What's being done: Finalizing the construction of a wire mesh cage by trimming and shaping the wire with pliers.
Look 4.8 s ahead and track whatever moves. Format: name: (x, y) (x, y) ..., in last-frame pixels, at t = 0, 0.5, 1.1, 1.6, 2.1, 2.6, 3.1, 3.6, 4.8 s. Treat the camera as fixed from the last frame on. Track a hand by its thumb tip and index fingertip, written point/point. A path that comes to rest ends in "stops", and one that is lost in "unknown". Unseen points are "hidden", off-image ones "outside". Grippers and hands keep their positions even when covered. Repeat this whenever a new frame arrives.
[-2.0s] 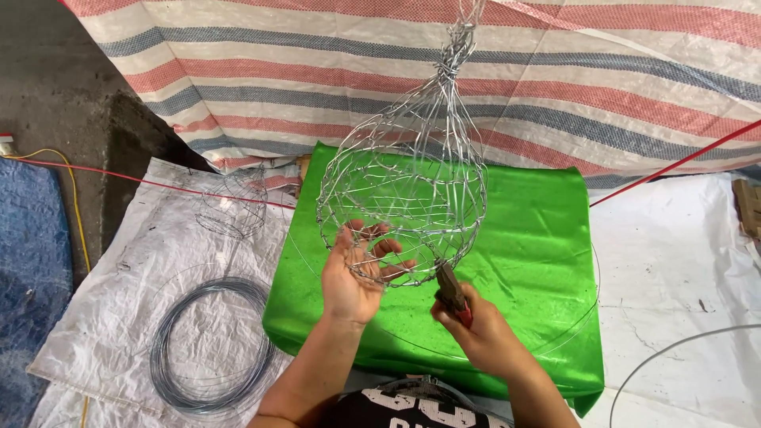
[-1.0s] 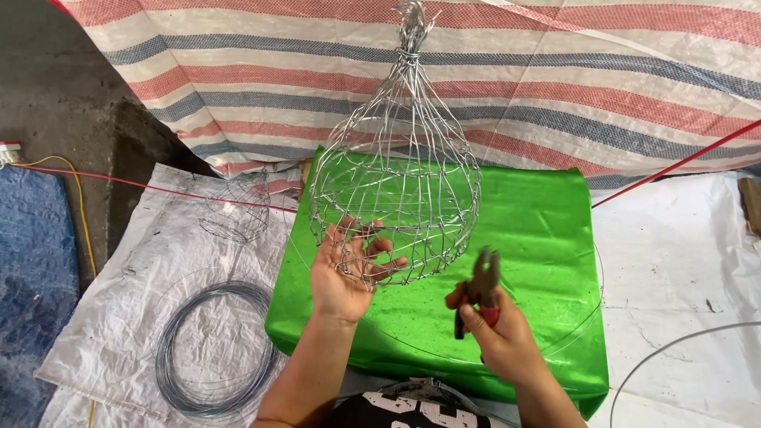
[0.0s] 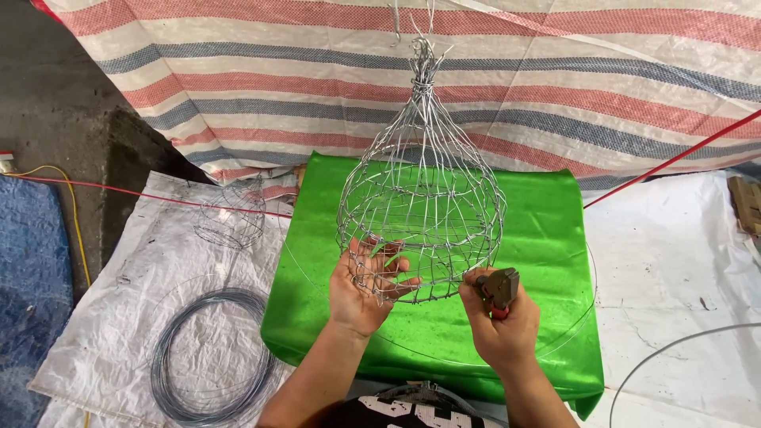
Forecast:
silver wire mesh cage: (421, 207) (414, 200) (410, 194) (392, 186) (388, 188) (384, 193) (383, 186) (394, 196) (411, 198)
red and black pliers: (498, 295) (502, 303) (514, 322) (465, 308) (464, 304) (458, 286) (437, 283) (434, 288) (511, 254)
left hand: (351, 241)/(375, 238) (352, 239)/(372, 237) (352, 241)/(373, 239) (335, 249)/(353, 231) (335, 268)/(345, 240) (363, 289)/(344, 247) (355, 250)/(353, 234) (383, 279)/(366, 237) (378, 249)/(373, 230)
right hand: (465, 292)/(475, 279) (465, 313)/(465, 293) (475, 318)/(481, 288) (449, 327)/(452, 296) (448, 323)/(455, 291) (445, 308)/(462, 278) (424, 284)/(428, 270) (423, 292)/(424, 292) (496, 267)/(490, 220)

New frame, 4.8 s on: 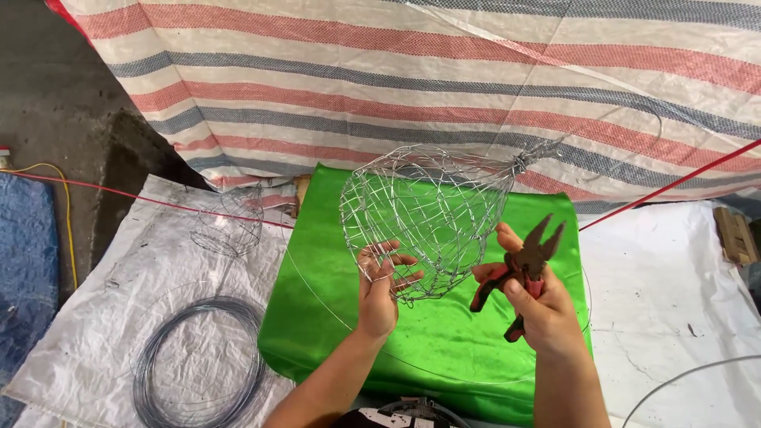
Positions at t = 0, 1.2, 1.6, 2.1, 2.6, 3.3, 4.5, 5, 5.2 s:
silver wire mesh cage: (423, 214) (433, 224) (438, 232) (438, 231) (458, 229) (467, 220) (429, 196) (436, 206) (436, 207)
red and black pliers: (523, 273) (529, 284) (541, 293) (544, 304) (533, 304) (510, 314) (479, 312) (489, 304) (488, 301)
left hand: (388, 263)/(384, 243) (386, 266)/(387, 234) (374, 249)/(393, 236) (356, 244)/(393, 235) (350, 262)/(409, 230) (402, 277)/(412, 237) (411, 268)/(384, 221) (420, 284)/(390, 228) (421, 284)/(390, 232)
right hand: (508, 285)/(503, 239) (512, 297)/(505, 249) (526, 308)/(514, 257) (528, 316)/(519, 269) (519, 316)/(510, 265) (491, 328)/(492, 270) (468, 338)/(463, 300) (470, 321)/(474, 297) (470, 317)/(471, 298)

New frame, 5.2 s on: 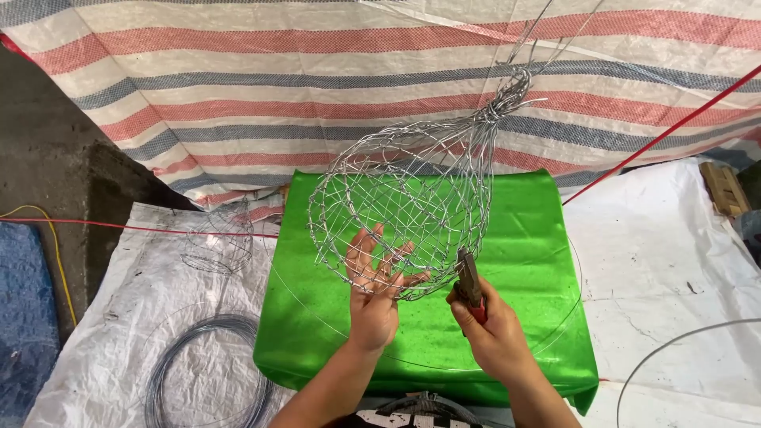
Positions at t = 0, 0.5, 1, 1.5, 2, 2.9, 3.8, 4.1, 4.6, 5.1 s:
silver wire mesh cage: (407, 202) (402, 203) (390, 197) (408, 204) (411, 206) (406, 210) (410, 214) (413, 215) (418, 216) (424, 219)
red and black pliers: (471, 290) (465, 284) (494, 302) (481, 286) (478, 295) (476, 297) (480, 292) (478, 295) (482, 294) (485, 295)
left hand: (401, 281)/(364, 232) (400, 283)/(366, 236) (385, 274)/(350, 228) (381, 271)/(357, 218) (376, 272)/(357, 217) (381, 287)/(361, 223) (387, 293)/(363, 231) (384, 292)/(362, 231) (387, 292)/(367, 230) (394, 295)/(375, 236)
right hand: (455, 308)/(454, 289) (445, 299)/(449, 274) (482, 320)/(474, 280) (472, 307)/(466, 275) (468, 309)/(457, 286) (459, 307)/(452, 288) (464, 307)/(462, 291) (463, 311)/(459, 296) (459, 307)/(461, 302) (458, 313)/(460, 314)

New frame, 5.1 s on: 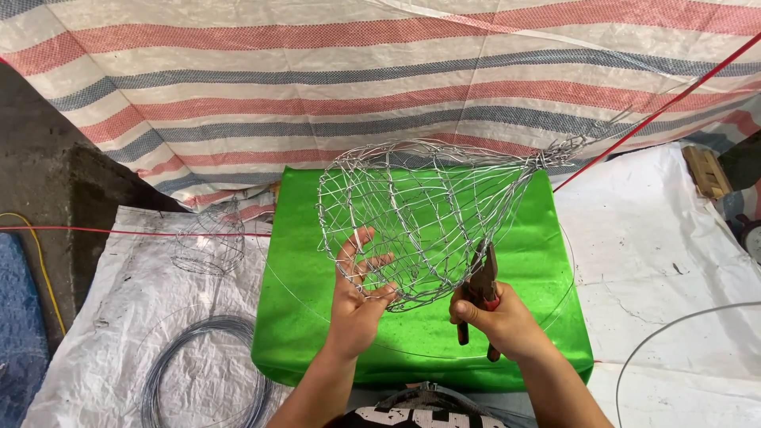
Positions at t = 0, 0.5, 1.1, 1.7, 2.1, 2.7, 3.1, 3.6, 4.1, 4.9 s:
silver wire mesh cage: (416, 216) (412, 217) (397, 207) (426, 225) (418, 227) (418, 214) (428, 205) (440, 199) (451, 196) (454, 203)
red and black pliers: (480, 290) (476, 289) (542, 270) (527, 242) (528, 277) (511, 287) (509, 283) (507, 287) (521, 284) (529, 284)
left hand: (390, 294)/(367, 235) (384, 296)/(362, 235) (380, 278)/(350, 228) (386, 284)/(372, 236) (358, 267)/(376, 226) (359, 308)/(348, 217) (411, 283)/(349, 227) (395, 268)/(358, 222) (404, 268)/(361, 212) (414, 283)/(393, 241)
right hand: (455, 309)/(456, 310) (444, 308)/(456, 313) (509, 280)/(507, 252) (483, 243)/(495, 231) (498, 278)/(501, 258) (469, 298)/(481, 279) (469, 289)/(481, 271) (467, 290)/(478, 277) (485, 289)/(490, 270) (502, 286)/(496, 273)

